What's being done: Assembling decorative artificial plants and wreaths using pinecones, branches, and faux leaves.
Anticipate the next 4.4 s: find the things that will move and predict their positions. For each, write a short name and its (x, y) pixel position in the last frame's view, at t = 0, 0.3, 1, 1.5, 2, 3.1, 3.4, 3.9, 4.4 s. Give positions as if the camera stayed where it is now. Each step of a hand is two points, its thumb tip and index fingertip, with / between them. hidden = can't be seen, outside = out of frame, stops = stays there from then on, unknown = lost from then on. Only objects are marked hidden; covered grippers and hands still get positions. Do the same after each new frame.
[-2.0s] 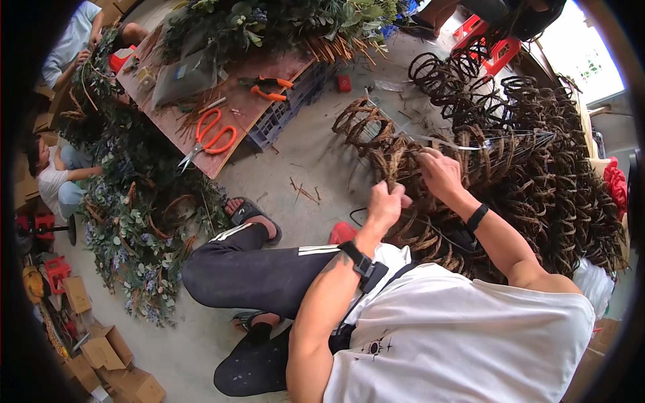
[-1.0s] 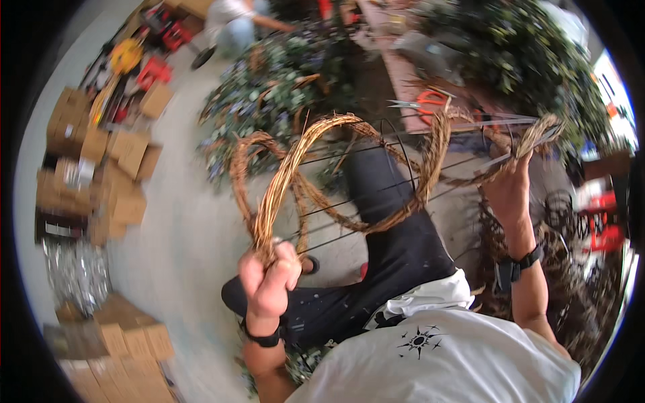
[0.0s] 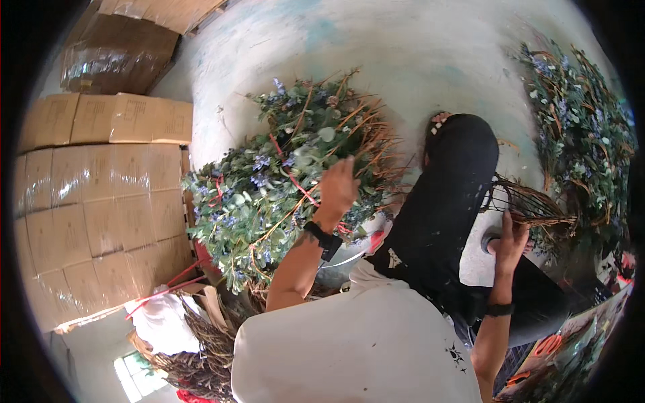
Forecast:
spiral rattan cone frame: (529, 205) (530, 208) (496, 196) stops
leafy garland with white pinecone: hidden (319, 170) outside (617, 212) (561, 301) (563, 323) (563, 313) (554, 306) (562, 335)
left hand: (356, 180)/(352, 159) (341, 179)/(340, 173) unknown
right hand: (508, 217)/(512, 211) (521, 235)/(526, 225) (579, 262)/(586, 248) (537, 352)/(541, 348) (540, 274)/(562, 266) (476, 397)/(480, 397) (427, 371)/(432, 371) unknown

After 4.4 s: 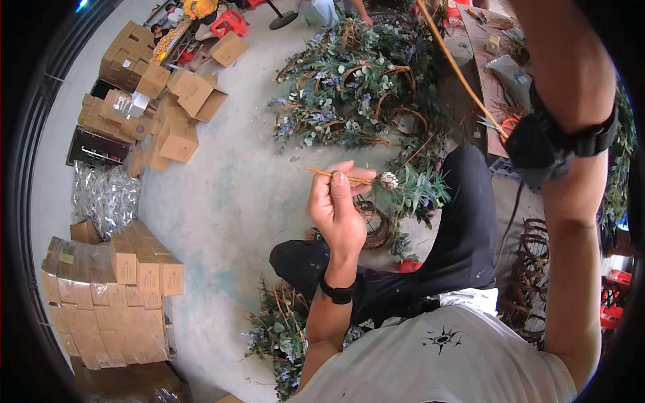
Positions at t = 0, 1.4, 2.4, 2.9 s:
leafy garland with white pinecone: (417, 189) (415, 198) (423, 203) (439, 201)
long thin brown vine stem: (459, 73) (366, 181) (381, 176) (400, 174)
left hand: (338, 173)/(350, 166) (366, 180)/(368, 170) (386, 180)/(388, 171) (402, 178)/(403, 167)

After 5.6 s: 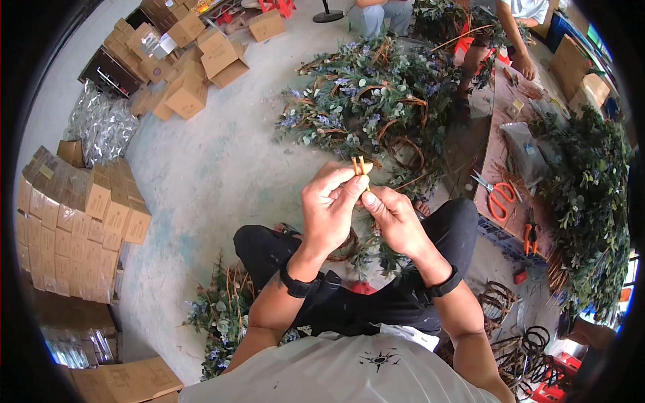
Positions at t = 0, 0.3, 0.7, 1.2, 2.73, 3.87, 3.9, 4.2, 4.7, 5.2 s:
spiral rattan cone frame: (345, 247) (345, 247) (345, 247) (345, 247) (325, 222) stops
leafy garland with white pinecone: (381, 247) (370, 252) (370, 256) (369, 256) (357, 261) stops
long thin brown vine stem: (364, 175) (361, 183) (360, 195) (352, 204) (344, 204) (341, 206) (341, 206) (340, 204) (343, 206) (343, 211)
left hand: (360, 177)/(365, 166) (361, 180)/(364, 173) (358, 180)/(362, 180) (343, 174)/(350, 178) (330, 206)/(329, 192) (342, 211)/(338, 187) (342, 211)/(338, 187) (342, 206)/(341, 191) (347, 212)/(344, 193) (346, 218)/(344, 196)
right hand: (364, 198)/(360, 202) (358, 205)/(357, 205) (355, 211)/(359, 208) (349, 222)/(348, 219) (339, 217)/(338, 219) (336, 222)/(340, 223) (336, 222)/(339, 223) (337, 220)/(346, 222) (341, 223)/(348, 223) (340, 229)/(348, 232)

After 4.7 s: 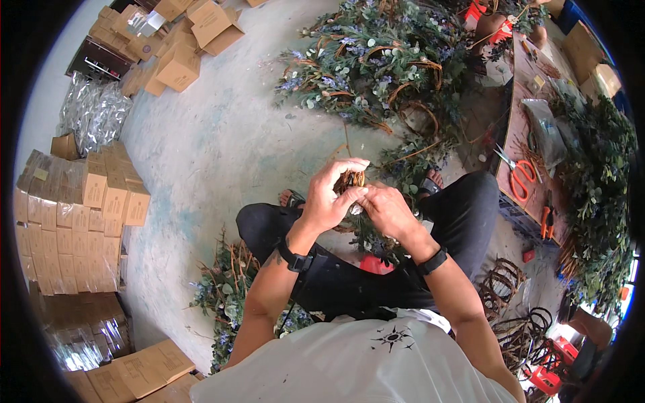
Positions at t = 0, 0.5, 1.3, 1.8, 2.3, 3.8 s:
spiral rattan cone frame: (351, 196) (348, 199) (351, 201) (354, 197) (345, 198) (329, 218)
leafy garland with white pinecone: (373, 238) (371, 240) (373, 239) (370, 235) (377, 242) (347, 244)
long thin brown vine stem: (360, 179) (359, 185) (358, 183) hidden hidden (342, 229)
left hand: (366, 187)/(361, 165) (366, 196)/(362, 169) (368, 191)/(363, 170) (363, 184)/(361, 172) (344, 178)/(346, 163) (346, 186)/(339, 165)
right hand: (357, 197)/(364, 197) (356, 205)/(364, 207) (363, 203)/(369, 198) (363, 192)/(359, 178) (347, 187)/(351, 181) (433, 320)/(431, 319)

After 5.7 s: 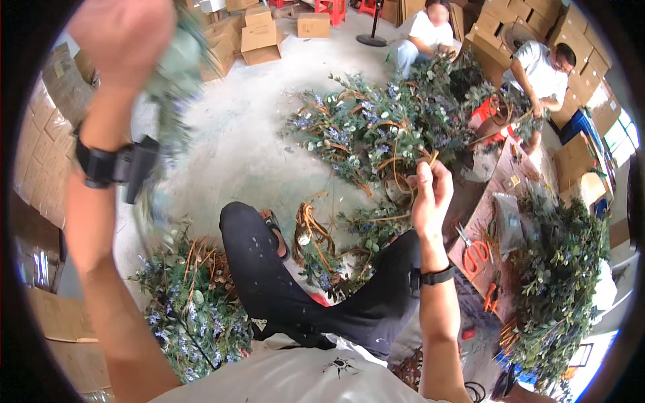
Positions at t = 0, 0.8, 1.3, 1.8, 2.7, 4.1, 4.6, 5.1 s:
long thin brown vine stem: (398, 176) (393, 185) (355, 118) (334, 156) (311, 207) (315, 207) (318, 233) (325, 230)
leafy garland with brown pinecone: (173, 96) (353, 176) (346, 175) (350, 236) (337, 259) (338, 256) (357, 261) (350, 250)
right hand: (422, 169)/(422, 160) (419, 163)/(416, 159) (355, 135)/(355, 125) (333, 174)/(327, 167) (325, 229)/(315, 199) (317, 219)/(318, 221) (331, 238)/(327, 233) (338, 237)/(334, 222)

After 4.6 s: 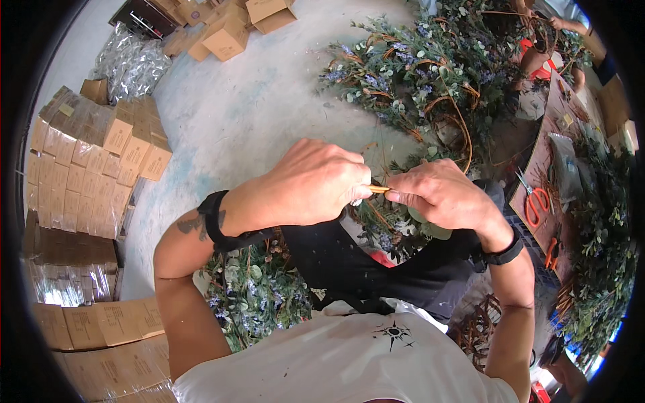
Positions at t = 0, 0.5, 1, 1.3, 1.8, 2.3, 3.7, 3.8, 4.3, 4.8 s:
spiral rattan cone frame: (373, 214) (373, 214) (373, 214) (373, 214) (373, 214) (373, 214) (359, 180) (363, 181) (375, 181) (376, 182)
long thin brown vine stem: (381, 189) (388, 186) (398, 166) (387, 165) (364, 149) (340, 163) (383, 95) (387, 96) (387, 97) (388, 107)
leafy garland with brown pinecone: (423, 220) (416, 207) (417, 195) (408, 200) (399, 177) (388, 177) (355, 140) (358, 136) (364, 140) (362, 145)
left hand: (363, 190)/(349, 188) (370, 190)/(377, 209) (382, 177)/(395, 187) (377, 175)/(388, 185) (358, 163)/(367, 152) (344, 180)/(340, 167) (368, 182)/(366, 158) (371, 182)/(370, 158) (383, 187)/(383, 163) (385, 190)/(383, 163)
right hand: (395, 195)/(391, 189) (403, 193)/(398, 176) (419, 164)/(403, 150) (407, 162)/(390, 151) (389, 137)/(371, 129) (363, 150)/(346, 145) (370, 167)/(357, 157) (375, 165)/(361, 152) (396, 177)/(393, 156) (386, 189)/(386, 168)

